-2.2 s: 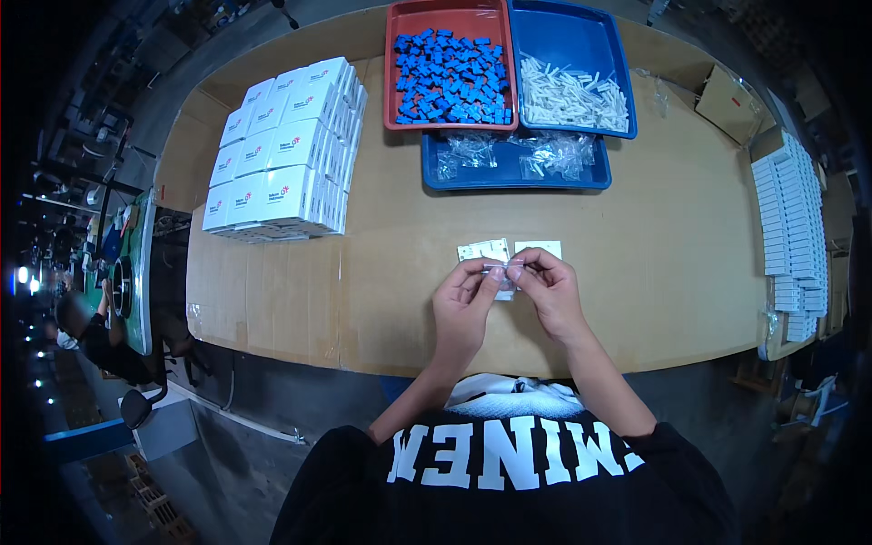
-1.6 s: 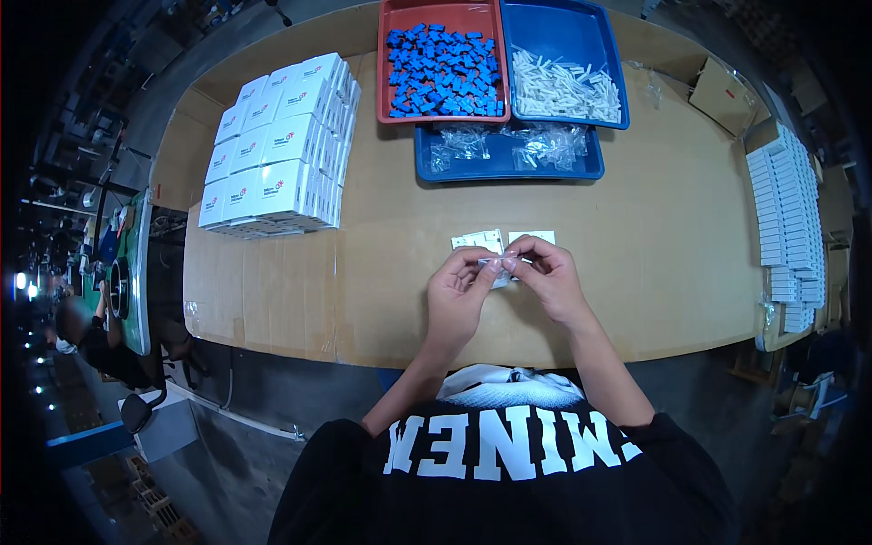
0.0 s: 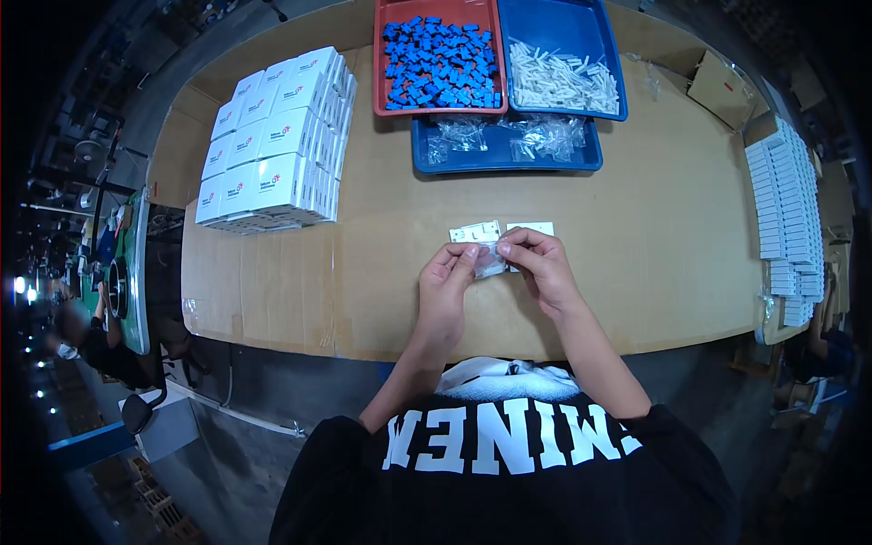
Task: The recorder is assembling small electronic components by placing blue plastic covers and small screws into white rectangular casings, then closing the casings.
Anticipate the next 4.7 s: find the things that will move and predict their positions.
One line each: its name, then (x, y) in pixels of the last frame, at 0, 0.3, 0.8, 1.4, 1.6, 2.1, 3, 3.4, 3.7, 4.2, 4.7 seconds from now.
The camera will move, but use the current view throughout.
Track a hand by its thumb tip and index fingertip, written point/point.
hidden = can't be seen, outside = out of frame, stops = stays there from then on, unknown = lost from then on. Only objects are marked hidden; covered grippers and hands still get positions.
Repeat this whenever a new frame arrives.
small clear bag of screws: (489, 259) (489, 260) (503, 253) (503, 256) (509, 253) (504, 252) (502, 250) (500, 249) (500, 249) (495, 255) (495, 253)
left hand: (470, 250)/(479, 249) (468, 248)/(480, 246) (481, 259)/(490, 254) (483, 261)/(481, 251) (488, 261)/(484, 247) (490, 262)/(490, 250) (490, 261)/(488, 248) stops
right hand: (504, 248)/(498, 243) (512, 244)/(506, 242) (528, 250)/(520, 246) (500, 268)/(494, 242) (502, 264)/(498, 240) (505, 254)/(499, 244) (502, 256)/(498, 241) (503, 251)/(498, 240) (502, 249)/(501, 242) (502, 260)/(497, 243) (503, 259)/(496, 244)

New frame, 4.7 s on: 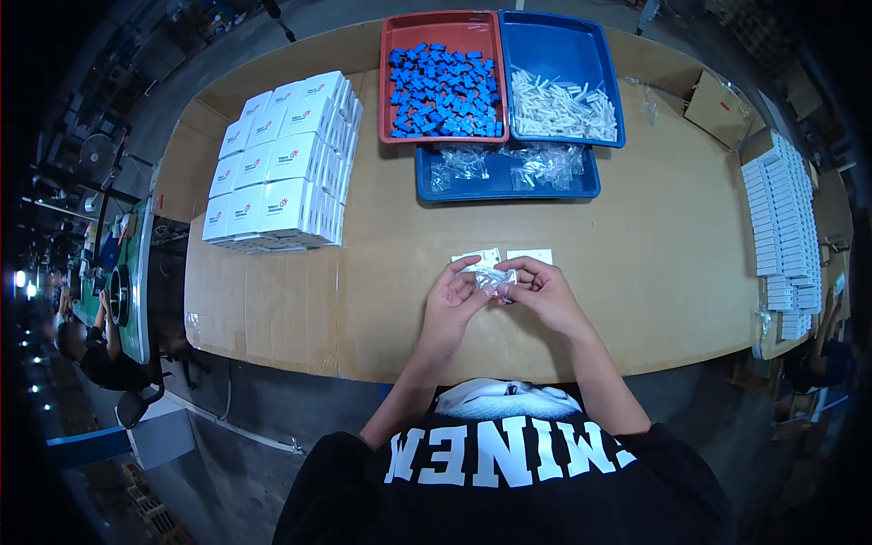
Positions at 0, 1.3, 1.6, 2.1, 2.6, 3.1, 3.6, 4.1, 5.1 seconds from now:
small clear bag of screws: (495, 279) (483, 275) (483, 276) (483, 279) (482, 279) (483, 280) (471, 271) (471, 272) (453, 292)
white square casing base: (477, 271) (477, 271) (477, 271) (477, 271) (477, 271) (477, 271) (477, 271) (469, 275) (451, 295)
left hand: (485, 283)/(480, 261) (476, 279)/(478, 272) (475, 282)/(473, 273) (472, 293)/(476, 282) (473, 304)/(473, 285) (476, 305)/(478, 285) (456, 299)/(444, 270) (471, 302)/(456, 259) (417, 277)/(463, 259)
right hand: (503, 285)/(496, 270) (505, 276)/(494, 270) (498, 278)/(493, 270) (499, 283)/(498, 277) (500, 289)/(496, 283) (504, 292)/(503, 288) (545, 274)/(539, 251) (548, 275)/(544, 262) (535, 284)/(554, 242)

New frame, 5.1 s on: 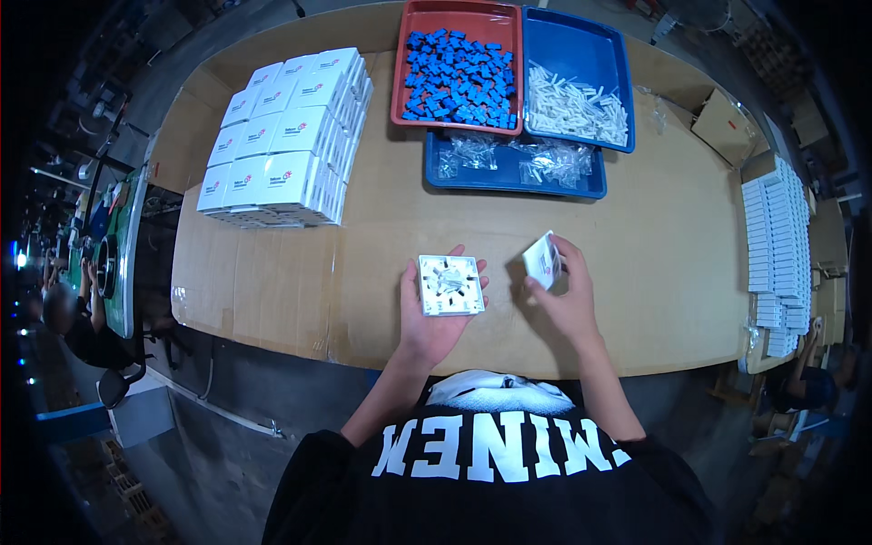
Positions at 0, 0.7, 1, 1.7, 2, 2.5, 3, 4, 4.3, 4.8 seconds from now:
small clear bag of screws: (450, 282) (495, 301) (497, 305) (488, 309) (491, 312) (489, 313) (489, 312) hidden hidden hidden
white square casing base: (451, 285) (498, 305) (499, 308) (494, 313) (496, 315) (494, 317) (493, 315) (484, 324) (483, 329) (504, 299)
white square casing lid: (541, 260) (539, 260) (516, 274) (496, 296) (498, 299) (497, 300) (496, 299) (506, 323) (503, 327) (501, 317)
left hand: (413, 264)/(461, 249) (463, 273)/(516, 278) (466, 277)/(514, 278) (466, 285)/(510, 282) (471, 286)/(510, 283) (477, 287)/(507, 287) (471, 286)/(507, 285) (470, 289)/(508, 293) (467, 287)/(513, 290) (497, 318)/(504, 281)
right hand: (532, 279)/(553, 238) (564, 242)/(526, 226) (527, 266)/(502, 249) (496, 301)/(481, 283) (495, 299)/(478, 286) (487, 293)/(476, 293) (493, 298)/(481, 290) (494, 355)/(491, 300) (495, 362)/(488, 305) (527, 298)/(533, 245)

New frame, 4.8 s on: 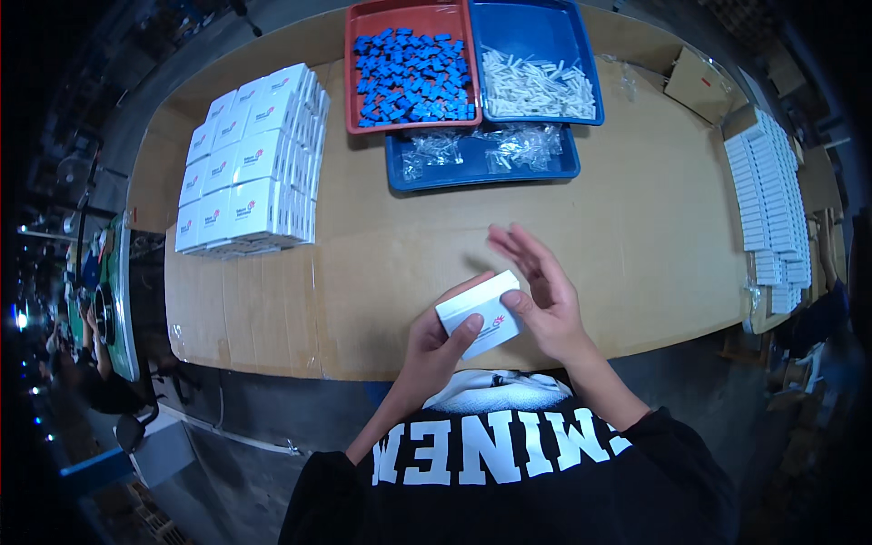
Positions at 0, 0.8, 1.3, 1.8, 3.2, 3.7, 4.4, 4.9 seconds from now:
white square casing base: (477, 302) (480, 304) (489, 282) (489, 296) (493, 307) (454, 296) (458, 293) (451, 287)
white square casing lid: (482, 317) (487, 319) (494, 292) (494, 308) (496, 319) (479, 293) (480, 293) (501, 262)
left hand: (478, 319)/(483, 278) (484, 326)/(486, 285) (466, 298)/(441, 247) (486, 318)/(482, 279) (489, 328)/(488, 294) (446, 280)/(471, 248) (449, 274)/(485, 269) (427, 275)/(461, 260)
right hand: (506, 295)/(507, 239) (500, 314)/(492, 292) (506, 299)/(513, 257) (509, 320)/(503, 284) (507, 319)/(502, 291) (491, 280)/(487, 254) (474, 324)/(467, 284) (490, 288)/(504, 246)

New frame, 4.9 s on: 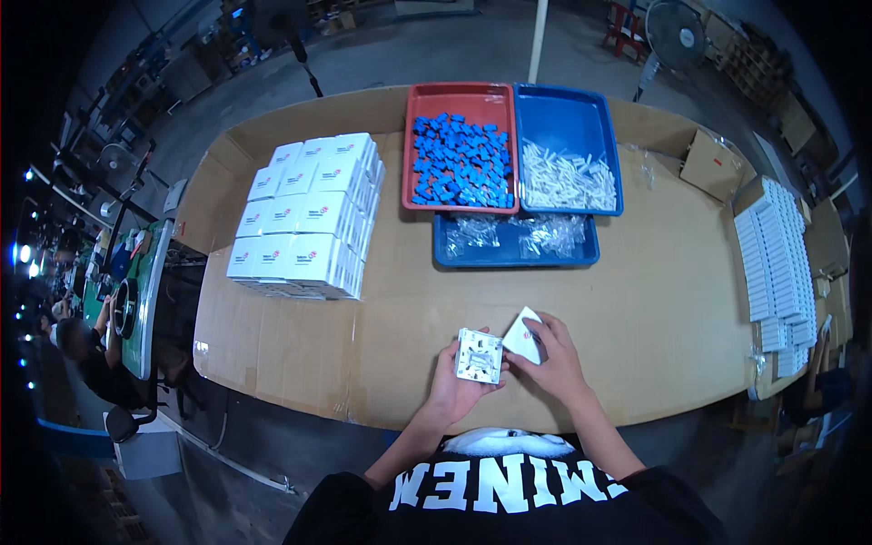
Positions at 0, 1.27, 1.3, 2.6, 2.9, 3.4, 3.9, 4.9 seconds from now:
small clear bag of screws: (480, 360) (457, 349) (456, 349) (469, 355) (504, 355) (501, 356) stops
white square casing base: (478, 356) (458, 346) (457, 346) (469, 353) (504, 352) stops
white square casing lid: (525, 337) (524, 358) stops
left hand: (459, 343)/(489, 333) (439, 333)/(472, 325) (439, 332)/(472, 325) (445, 338)/(479, 326) (479, 338)/(514, 325) (478, 336)/(510, 325) (475, 334)/(509, 323) (473, 334)/(512, 330)
right hand: (513, 359)/(528, 323) (466, 137)/(460, 122) (466, 136)/(460, 122) (521, 331)/(512, 323) (521, 340)/(525, 312) (522, 337)/(519, 322) (543, 320)/(521, 312) (510, 348)/(512, 329)

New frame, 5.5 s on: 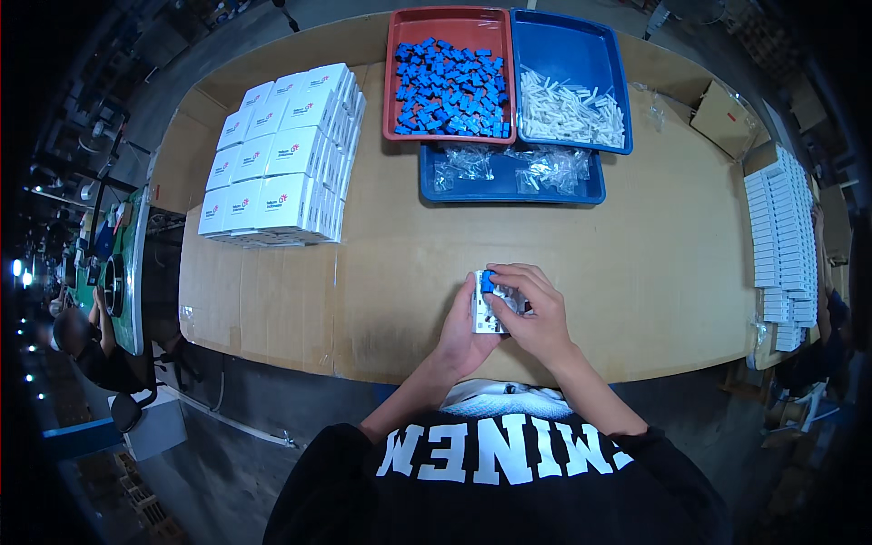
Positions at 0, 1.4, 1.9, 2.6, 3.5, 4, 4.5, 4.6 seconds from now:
small clear bag of screws: (490, 308) (441, 287) (456, 290) (487, 295) (494, 299) stops
white square casing base: (495, 302) (439, 283) (455, 287) (487, 292) (495, 302) (494, 306) stops
white square casing lid: (526, 302) (517, 294) (524, 283) (566, 276) (557, 264) (570, 257) (553, 269) (543, 273)
blue plastic connector: (488, 281) (418, 266) (435, 269) (480, 263) (515, 292) (514, 326) stops
left hand: (470, 278)/(506, 277) (408, 268)/(442, 253) (424, 270)/(463, 258) (452, 282)/(479, 252) (476, 288)/(491, 266) (461, 284)/(511, 277) (465, 283)/(514, 283) (464, 285)/(511, 285)
right hand: (492, 299)/(496, 282) (515, 323)/(519, 285) (543, 286)/(527, 265) (604, 249)/(547, 246) (554, 271)/(560, 255) (585, 254)/(559, 237) (576, 247)/(536, 235) (562, 252)/(527, 238)

